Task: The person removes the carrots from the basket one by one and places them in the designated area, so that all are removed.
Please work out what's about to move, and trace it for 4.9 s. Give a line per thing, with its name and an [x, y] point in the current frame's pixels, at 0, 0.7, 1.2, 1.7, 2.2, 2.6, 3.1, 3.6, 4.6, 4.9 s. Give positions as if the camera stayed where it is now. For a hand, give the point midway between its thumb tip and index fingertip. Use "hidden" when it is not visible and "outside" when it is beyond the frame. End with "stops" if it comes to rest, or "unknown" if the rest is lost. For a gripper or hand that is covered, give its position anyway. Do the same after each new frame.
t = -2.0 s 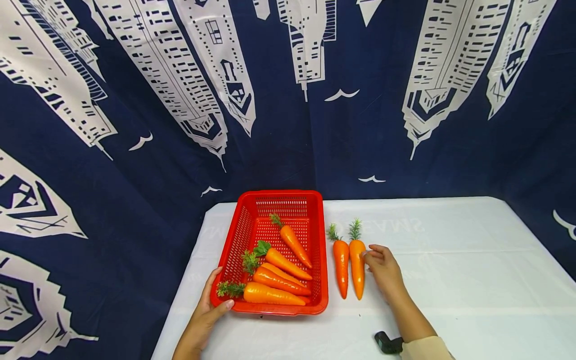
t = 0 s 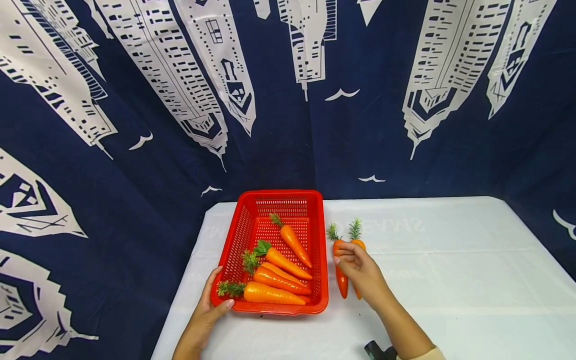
reddish-orange toy carrot: [281, 274] [281, 274] [281, 274] [281, 274] [281, 274] [281, 274] [281, 274] [281, 274] [270, 268] [270, 268]
right hand: [342, 252] [328, 260] [318, 265] [307, 270] [297, 272] [292, 270] [284, 270] [278, 272] [278, 277] [277, 279]

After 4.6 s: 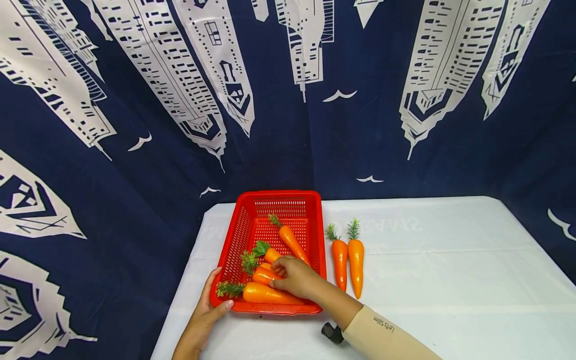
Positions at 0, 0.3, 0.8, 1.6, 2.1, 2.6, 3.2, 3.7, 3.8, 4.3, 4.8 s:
right hand: [277, 277] [276, 279] [278, 280] [279, 280] [278, 277] [278, 274] [276, 271] [276, 267] [276, 267] stops

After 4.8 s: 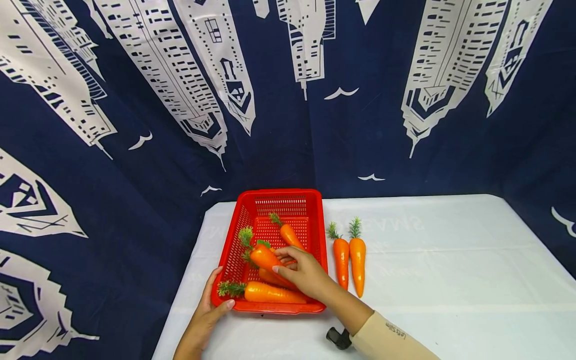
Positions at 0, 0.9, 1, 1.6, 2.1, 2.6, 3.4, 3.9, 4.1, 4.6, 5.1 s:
reddish-orange toy carrot: [271, 263] [282, 248] [283, 246] [294, 238] [304, 240] [313, 237] [326, 238] [336, 246] [341, 248] [354, 248] [366, 246]
right hand: [278, 262] [289, 247] [290, 246] [302, 237] [312, 238] [322, 236] [335, 236] [345, 242] [350, 243] [363, 244] [375, 243]

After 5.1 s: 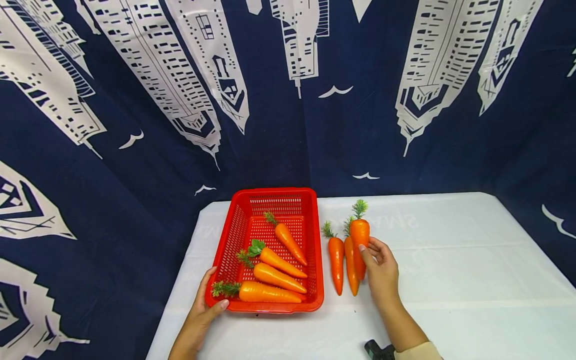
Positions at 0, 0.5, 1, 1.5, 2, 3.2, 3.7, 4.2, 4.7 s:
reddish-orange toy carrot: [361, 245] [367, 249] [367, 254] stops
right hand: [370, 241] [376, 244] [379, 247] [381, 250] [381, 251] [382, 252] [383, 248] [372, 249] [360, 252]

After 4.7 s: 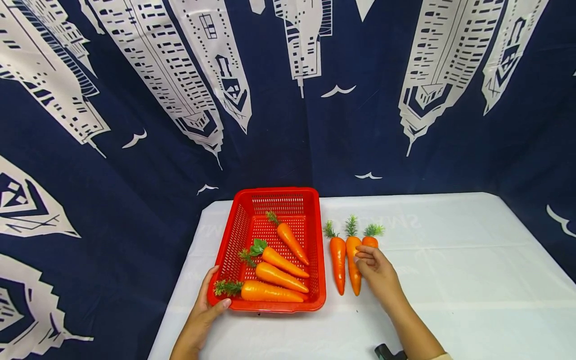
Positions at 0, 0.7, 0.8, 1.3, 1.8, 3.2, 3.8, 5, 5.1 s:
right hand: [362, 252] [347, 259] [345, 259] [333, 265] [323, 269] [288, 282] [277, 284] [270, 293] [270, 294]

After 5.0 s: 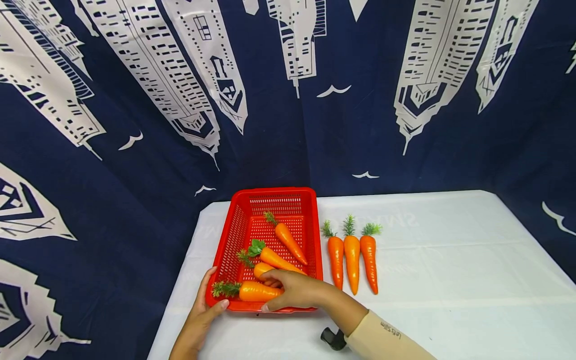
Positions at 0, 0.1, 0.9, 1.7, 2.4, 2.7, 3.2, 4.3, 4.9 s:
light orange toy carrot: [264, 292] [264, 292] [264, 293] [265, 293] [265, 290] [265, 290] [266, 283] [271, 271] [274, 264]
right hand: [267, 293] [268, 294] [268, 297] [268, 296] [268, 293] [267, 292] [268, 285] [273, 271] [277, 265]

